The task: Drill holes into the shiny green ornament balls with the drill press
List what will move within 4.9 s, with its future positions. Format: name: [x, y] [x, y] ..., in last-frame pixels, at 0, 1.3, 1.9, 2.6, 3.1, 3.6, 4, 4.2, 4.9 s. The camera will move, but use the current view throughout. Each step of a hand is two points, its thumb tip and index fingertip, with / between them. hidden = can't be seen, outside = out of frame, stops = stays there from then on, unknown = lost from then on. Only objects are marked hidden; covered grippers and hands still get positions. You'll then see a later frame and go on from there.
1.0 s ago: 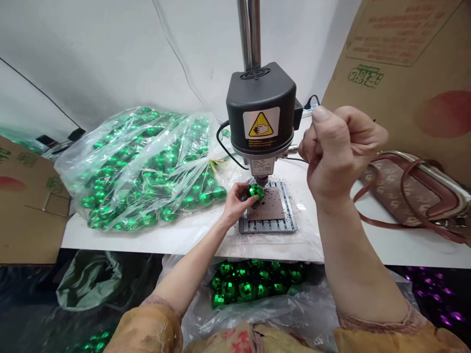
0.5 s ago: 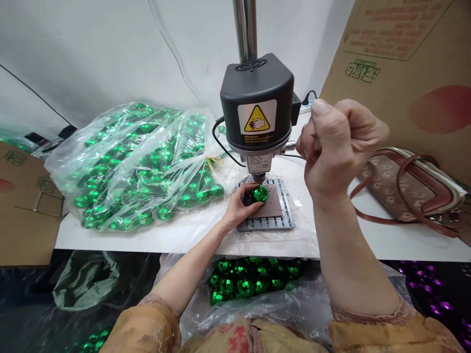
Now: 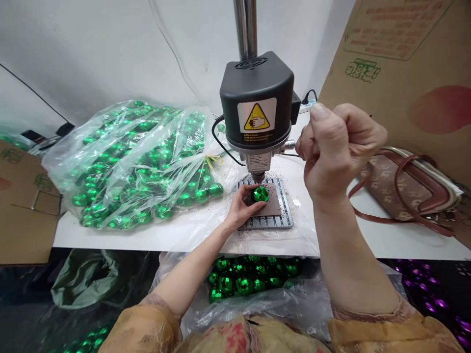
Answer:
metal drill press lever: [295, 146] [294, 149] [295, 147] [292, 143] [286, 138] [288, 140] [289, 147] stops
left hand: [266, 202]/[258, 187] [267, 202]/[258, 188] [281, 299]/[291, 288] [225, 170]/[228, 166] unknown
right hand: [314, 107]/[325, 152] [309, 135]/[318, 172] [310, 87]/[330, 129] [309, 102]/[319, 139] [308, 104]/[320, 142] [310, 105]/[321, 147] [317, 105]/[325, 145] [317, 104]/[323, 144] [314, 107]/[323, 148]

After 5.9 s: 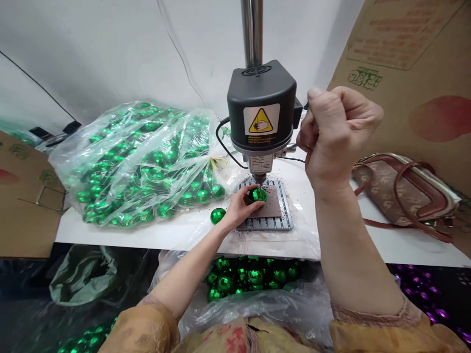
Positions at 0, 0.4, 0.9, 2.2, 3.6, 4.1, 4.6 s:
shiny green ornament ball: [218, 216] [218, 216] [218, 216] [218, 216] [239, 202] [252, 191] [259, 195]
left hand: [264, 201]/[258, 186] [267, 203]/[260, 187] [267, 203]/[260, 187] [268, 202]/[260, 187] [239, 199]/[234, 189] [255, 194]/[251, 178] [266, 204]/[259, 187]
right hand: [311, 78]/[318, 128] [316, 82]/[321, 133] [313, 145]/[329, 176] [311, 135]/[321, 171] [316, 98]/[325, 143] [320, 96]/[323, 142] [325, 92]/[325, 142]

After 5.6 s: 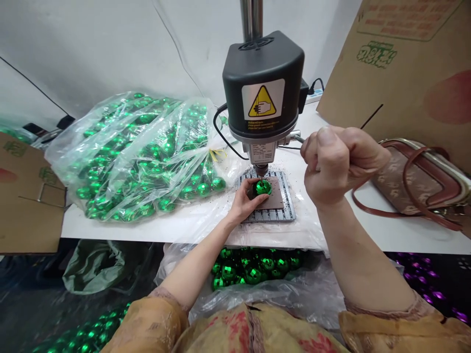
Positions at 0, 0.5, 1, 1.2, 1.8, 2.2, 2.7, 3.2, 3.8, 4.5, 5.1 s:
metal drill press lever: [301, 140] [301, 146] [302, 136] [302, 132] [300, 132] [300, 131] [300, 129] [299, 129] stops
clear plastic bag of green ornaments with yellow tie: [138, 157] [138, 157] [138, 157] [138, 157] [138, 157] [136, 159] [128, 158] [141, 157] [136, 139] [135, 150] [100, 152]
left hand: [269, 194]/[260, 181] [269, 194]/[260, 181] [270, 194]/[260, 181] [266, 195]/[256, 184] [242, 268]/[242, 260] [210, 193]/[205, 184] [212, 174]/[214, 173] [132, 189]/[130, 195] [68, 122]/[73, 132] [122, 177]/[109, 173] [227, 180]/[233, 178]
right hand: [322, 132]/[334, 166] [312, 156]/[326, 182] unknown

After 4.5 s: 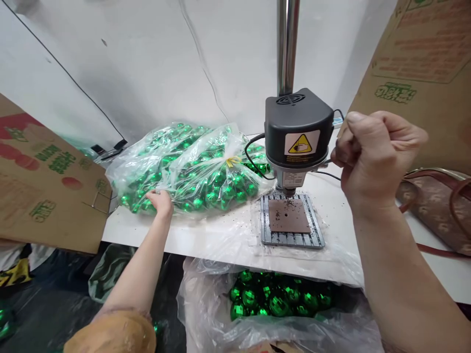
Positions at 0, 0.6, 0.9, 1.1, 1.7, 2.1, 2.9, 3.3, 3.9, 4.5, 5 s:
shiny green ornament ball: hidden hidden hidden hidden [256, 184] [274, 207] [289, 210] stops
metal drill press lever: [330, 160] [329, 161] [330, 161] [330, 162] [331, 160] [331, 162] [334, 162] [334, 161] [331, 168] [331, 172] [334, 163]
clear plastic bag of green ornaments with yellow tie: [180, 169] [176, 173] stops
left hand: [164, 190]/[155, 186] [251, 198]/[257, 197] [235, 211]/[239, 215] [231, 215]/[235, 219] [256, 191]/[259, 181] [275, 208]/[269, 195] [294, 218]/[286, 200] stops
right hand: [350, 118]/[357, 152] [351, 118]/[359, 151] [351, 119]/[363, 153] [352, 119]/[360, 152] [352, 118]/[361, 151] [355, 116]/[364, 152] [358, 109]/[366, 150] [354, 116]/[360, 153] [355, 164]/[368, 193] [343, 184]/[362, 206] [349, 140]/[361, 173]

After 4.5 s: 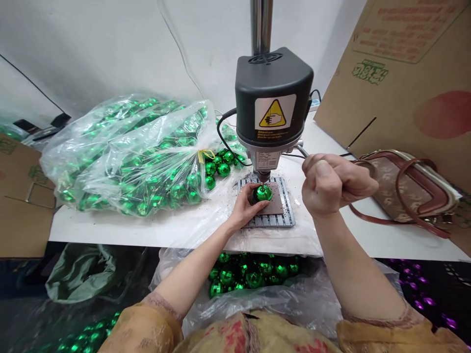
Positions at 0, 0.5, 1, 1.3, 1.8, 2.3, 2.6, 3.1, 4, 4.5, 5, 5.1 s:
shiny green ornament ball: [264, 193] [264, 192] [250, 205] [252, 203] [259, 192] [263, 194] [264, 193] [264, 193] [255, 199] hidden hidden hidden
shiny green ornament ball: hidden hidden hidden hidden hidden hidden hidden hidden [224, 170] [224, 170] [230, 169] [236, 176]
metal drill press lever: [304, 153] [308, 143] [307, 139] [307, 138] [308, 138] [308, 138] [307, 140] [304, 150] [305, 139] stops
left hand: [269, 201]/[261, 185] [271, 200]/[261, 186] [259, 214]/[248, 198] [259, 213]/[249, 200] [265, 196]/[255, 184] [269, 201]/[261, 185] [269, 201]/[261, 185] [268, 201]/[261, 186] [266, 205]/[256, 193] [229, 199]/[233, 195] [234, 170]/[231, 164] [236, 172]/[235, 167]
right hand: [315, 166]/[330, 188] [326, 113]/[334, 154] [323, 71]/[338, 113] [323, 69]/[337, 112] [324, 67]/[339, 112] [330, 64]/[336, 116] [331, 84]/[336, 132] [322, 159]/[331, 185] [326, 75]/[338, 118] [329, 73]/[336, 120] [328, 69]/[336, 117] [331, 64]/[338, 116]

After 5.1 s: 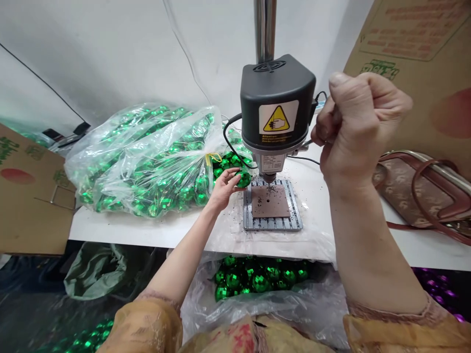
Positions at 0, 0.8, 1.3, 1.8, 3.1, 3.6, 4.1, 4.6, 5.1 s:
shiny green ornament ball: [242, 178] [265, 194] [270, 196] [270, 195] [270, 195] [231, 289] hidden hidden hidden
shiny green ornament ball: hidden hidden hidden hidden hidden hidden hidden [240, 180] [260, 187]
left hand: [242, 175]/[241, 170] [269, 201]/[265, 185] [277, 204]/[268, 186] [277, 204]/[268, 187] [278, 203]/[267, 186] [234, 302]/[240, 279] [230, 186]/[232, 183] [243, 186]/[238, 171] [262, 192]/[257, 178]
right hand: [333, 70]/[342, 119] [335, 77]/[346, 120] [334, 75]/[344, 126] [336, 140]/[348, 175] [330, 123]/[342, 162] [339, 76]/[351, 112] [333, 83]/[341, 127] [334, 83]/[344, 122] [336, 78]/[344, 125]

